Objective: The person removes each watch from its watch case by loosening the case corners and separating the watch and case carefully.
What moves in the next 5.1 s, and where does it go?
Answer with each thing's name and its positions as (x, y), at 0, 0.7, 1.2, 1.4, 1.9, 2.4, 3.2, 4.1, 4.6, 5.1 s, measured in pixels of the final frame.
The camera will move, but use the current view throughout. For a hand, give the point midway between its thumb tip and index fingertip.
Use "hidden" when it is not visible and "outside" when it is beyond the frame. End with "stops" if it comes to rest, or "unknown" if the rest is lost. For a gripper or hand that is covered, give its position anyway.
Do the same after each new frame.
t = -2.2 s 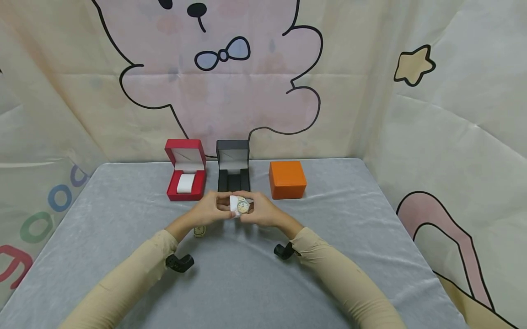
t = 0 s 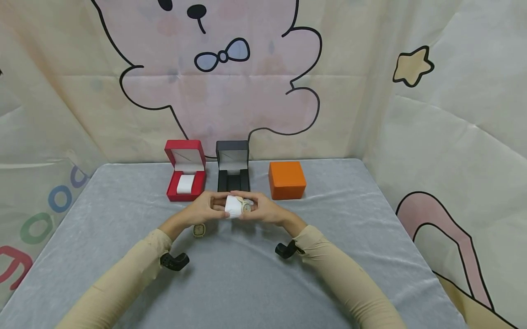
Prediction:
white watch cushion: (233, 207) (232, 207) (232, 206) (233, 206) (232, 206) (229, 206) (226, 201) (229, 193) (229, 190) (227, 186)
cream round-faced watch: (245, 206) (244, 204) (245, 202) (245, 202) (246, 202) (246, 202) (252, 200) (254, 204) stops
left hand: (235, 206) (234, 206) (234, 204) (233, 204) (234, 205) (230, 203) (226, 199) (228, 191) (228, 189) (226, 185)
right hand: (237, 206) (239, 204) (241, 198) (242, 198) (246, 198) (248, 199) (253, 198) (257, 201) stops

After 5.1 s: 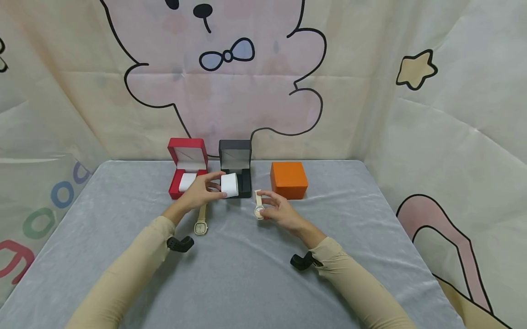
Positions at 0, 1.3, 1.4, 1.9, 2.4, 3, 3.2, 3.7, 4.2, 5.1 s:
cream round-faced watch: (259, 207) (258, 207) (258, 206) (256, 206) (257, 207) (255, 207) (255, 207) (254, 212) (252, 217) (253, 218)
right hand: (261, 203) (261, 203) (261, 203) (259, 203) (260, 203) (258, 204) (258, 204) (257, 208) (255, 215) (254, 217)

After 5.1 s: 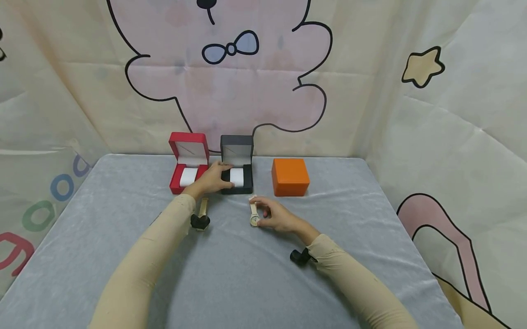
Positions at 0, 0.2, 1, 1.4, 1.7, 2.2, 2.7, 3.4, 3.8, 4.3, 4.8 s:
left hand: (236, 176) (236, 176) (237, 176) (236, 175) (237, 175) (237, 175) (233, 173) (243, 171) (253, 172) (263, 173) (271, 173)
right hand: (256, 213) (256, 214) (257, 211) (257, 211) (257, 211) (258, 210) (263, 204) (282, 202) (294, 198) (309, 191) (317, 186)

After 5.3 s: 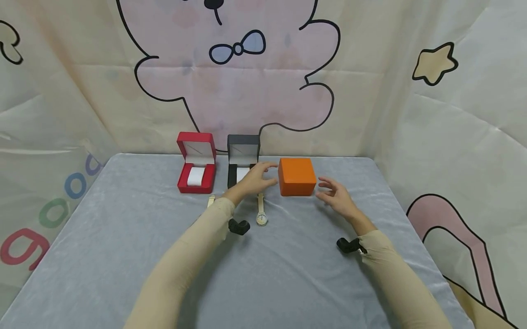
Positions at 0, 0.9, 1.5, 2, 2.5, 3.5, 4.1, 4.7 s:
left hand: (282, 172) (293, 172) (295, 172) (295, 173) (296, 172) (297, 168) (297, 163) (295, 158)
right hand: (322, 186) (315, 186) (312, 187) stops

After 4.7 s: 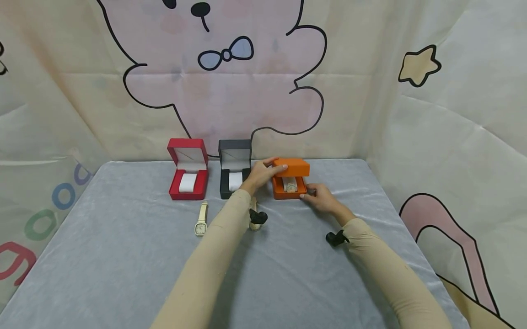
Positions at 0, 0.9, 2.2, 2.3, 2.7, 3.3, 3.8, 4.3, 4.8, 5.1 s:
left hand: (286, 161) (284, 153) (274, 150) (274, 151) (273, 152) (276, 159) (283, 167) (287, 175) (287, 179) (288, 180)

